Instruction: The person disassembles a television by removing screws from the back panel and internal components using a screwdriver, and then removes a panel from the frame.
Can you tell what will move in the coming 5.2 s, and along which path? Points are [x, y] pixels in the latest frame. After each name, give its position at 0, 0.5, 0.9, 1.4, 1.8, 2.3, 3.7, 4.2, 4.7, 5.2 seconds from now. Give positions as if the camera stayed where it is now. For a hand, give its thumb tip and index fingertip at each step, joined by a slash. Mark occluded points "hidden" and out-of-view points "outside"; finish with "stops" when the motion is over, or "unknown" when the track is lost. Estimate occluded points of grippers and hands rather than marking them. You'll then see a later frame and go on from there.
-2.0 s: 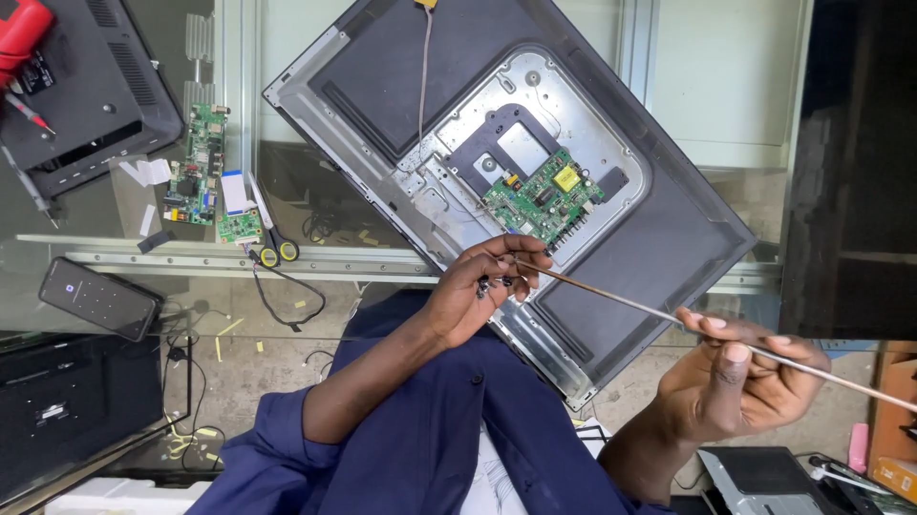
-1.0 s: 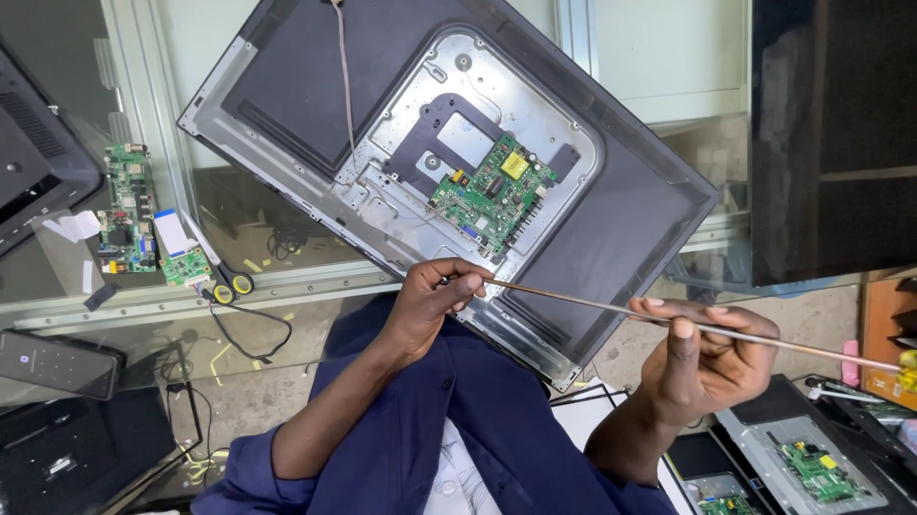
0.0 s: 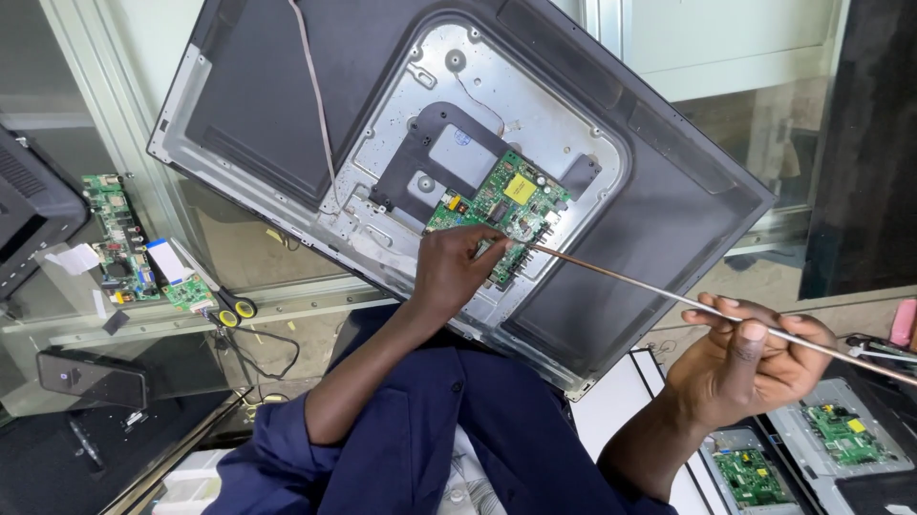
long screwdriver with yellow and black handle: [752, 325] [737, 290] [732, 282] [734, 286] [731, 279] [851, 339] [754, 421] [723, 381] [725, 383] [747, 361]
left hand: [510, 244]/[507, 239] [507, 209]/[520, 181] [502, 213]/[526, 180] [504, 208]/[524, 184] [501, 210]/[526, 182] [525, 214]/[557, 185] [499, 168]/[521, 165] [491, 169]/[511, 175] [491, 171]/[519, 166] [489, 188]/[516, 181]
right hand: [756, 322]/[789, 322] [769, 299]/[803, 302] [769, 289]/[800, 294] [764, 291]/[799, 292] [763, 282]/[795, 287] [788, 311]/[817, 319] [776, 436]/[800, 440] [765, 407]/[797, 410] [762, 406]/[793, 409] [775, 372]/[807, 376]

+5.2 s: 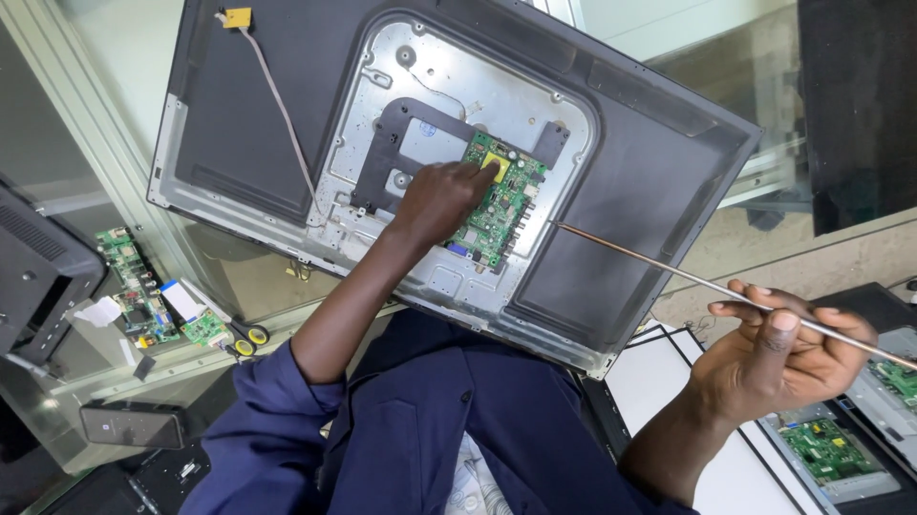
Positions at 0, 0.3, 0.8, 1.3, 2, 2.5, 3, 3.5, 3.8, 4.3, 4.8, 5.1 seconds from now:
long screwdriver with yellow and black handle: [757, 305] [757, 258] [725, 211] [742, 221] [732, 209] [700, 298] [689, 357] [625, 420] [621, 504] outside outside outside
handful of small black screws: hidden hidden hidden hidden hidden hidden hidden [407, 347] [365, 403] [385, 436] [390, 451] [391, 454]
left hand: [470, 184]/[494, 171] [455, 200]/[493, 170] [478, 195]/[499, 164] [468, 190]/[495, 158] [468, 198]/[498, 157] [466, 190]/[505, 149] [479, 180]/[475, 146] [389, 324]/[432, 349] [346, 353]/[367, 386] [327, 406]/[403, 359] [331, 420]/[415, 372] [337, 421]/[420, 379]
right hand: [787, 310]/[824, 309] [803, 265]/[835, 267] [776, 213]/[814, 212] [782, 218]/[814, 220] [711, 196]/[740, 203] [669, 287]/[695, 288] [635, 335]/[653, 334] [638, 431]/[673, 425] outside outside outside outside

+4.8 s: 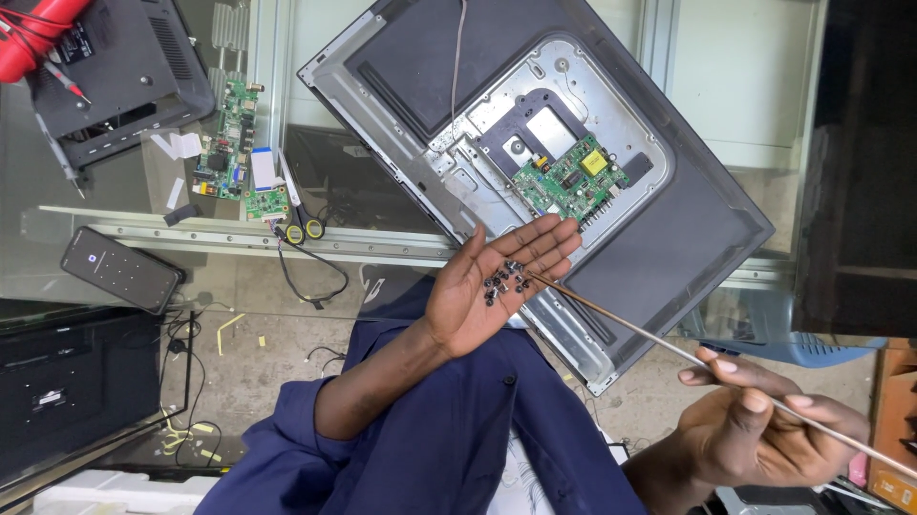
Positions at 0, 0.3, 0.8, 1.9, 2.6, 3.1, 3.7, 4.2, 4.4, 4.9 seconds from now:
long screwdriver with yellow and black handle: [738, 382] [741, 372] [749, 357] [775, 360] [866, 267] [869, 204] [879, 190] [839, 136] [843, 160] [877, 128]
handful of small black screws: [504, 280] [507, 281] [515, 274] hidden [522, 260] [525, 241] [525, 241] hidden hidden hidden
left hand: [480, 223]/[556, 218] [487, 224]/[562, 223] [530, 254]/[556, 244] [539, 257]/[540, 253] [541, 224]/[552, 252] [542, 222]/[534, 247] [542, 221]/[535, 245] [540, 226]/[531, 253] [547, 233]/[538, 261] [547, 234]/[535, 263]
right hand: [755, 391]/[798, 405] [749, 372]/[787, 383] [757, 359]/[793, 365] [762, 351]/[791, 356] [799, 235]/[825, 237] [768, 170]/[782, 170] [765, 161]/[774, 155] [711, 132]/[719, 151] [704, 127]/[715, 159] outside

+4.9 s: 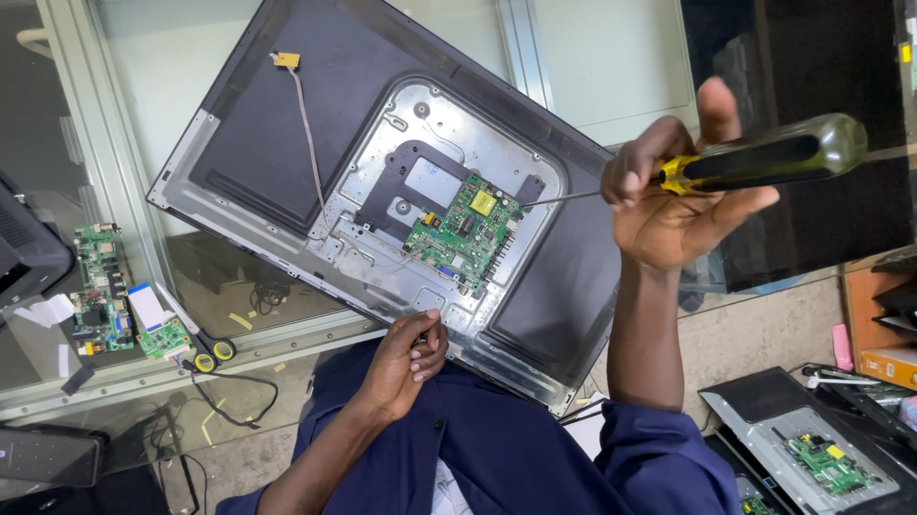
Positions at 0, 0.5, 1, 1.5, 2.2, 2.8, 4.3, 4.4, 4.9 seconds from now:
long screwdriver with yellow and black handle: [688, 176] [668, 187] [671, 196] [665, 207] [648, 192] [639, 205] [631, 419] [629, 421] [616, 426]
left hand: [438, 313]/[431, 349] [429, 314]/[422, 350] [417, 316]/[411, 353] [400, 325]/[395, 364] [399, 326]/[395, 364] [396, 329]/[391, 367] [386, 416]/[394, 336] [383, 421]/[397, 338] [308, 400]/[396, 335]
right hand: [773, 201]/[708, 90] [744, 230]/[693, 112] [789, 222]/[683, 193] [815, 232]/[678, 216] [737, 154]/[722, 136] [789, 178]/[659, 187] [674, 436]/[686, 423] [635, 419]/[650, 409] [635, 430]/[645, 417]

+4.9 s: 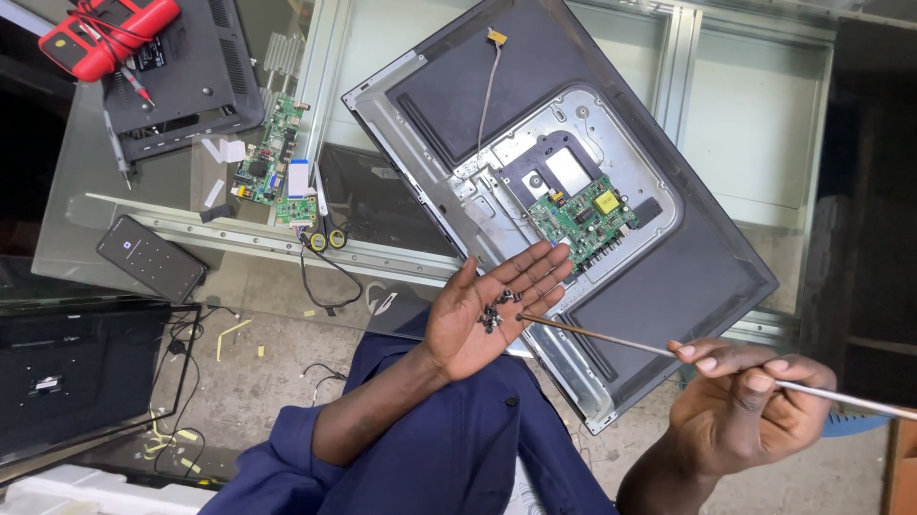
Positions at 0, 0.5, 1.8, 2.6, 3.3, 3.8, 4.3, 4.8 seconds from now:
long screwdriver with yellow and black handle: [738, 372] [723, 381] [715, 391] [736, 344] [715, 355] [733, 352] [755, 352] [760, 350]
handful of small black screws: [497, 309] [497, 312] [504, 311] [499, 300] [504, 289] [504, 295] hidden hidden
left hand: [472, 257]/[549, 244] [466, 254]/[547, 248] [475, 250]/[555, 250] [528, 276]/[565, 254] [507, 250]/[557, 242] [515, 266]/[545, 280] [527, 277]/[538, 277] [530, 280]/[536, 277]
right hand: [761, 375]/[771, 370] [732, 380]/[748, 376] [700, 386]/[714, 381] [735, 338]/[753, 337] [688, 346]/[696, 342] [722, 344]/[734, 342] [752, 347]/[765, 344] [752, 343]/[764, 341]

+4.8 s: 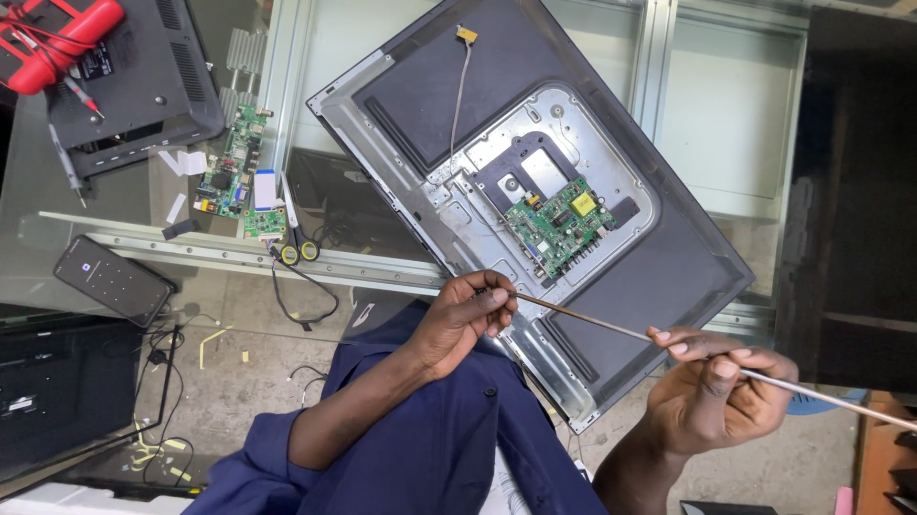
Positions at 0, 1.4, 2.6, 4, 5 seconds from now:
long screwdriver with yellow and black handle: [734, 368] [722, 242] [674, 209] [608, 182] [636, 188]
left hand: [505, 296]/[512, 292] [469, 242]/[482, 263] [478, 238]/[501, 250] [550, 204]/[551, 202] [465, 309]/[478, 317]
right hand: [726, 361]/[737, 358] [634, 226]/[636, 227] [564, 203]/[554, 195] [536, 198]/[560, 185] [709, 175]/[680, 149]

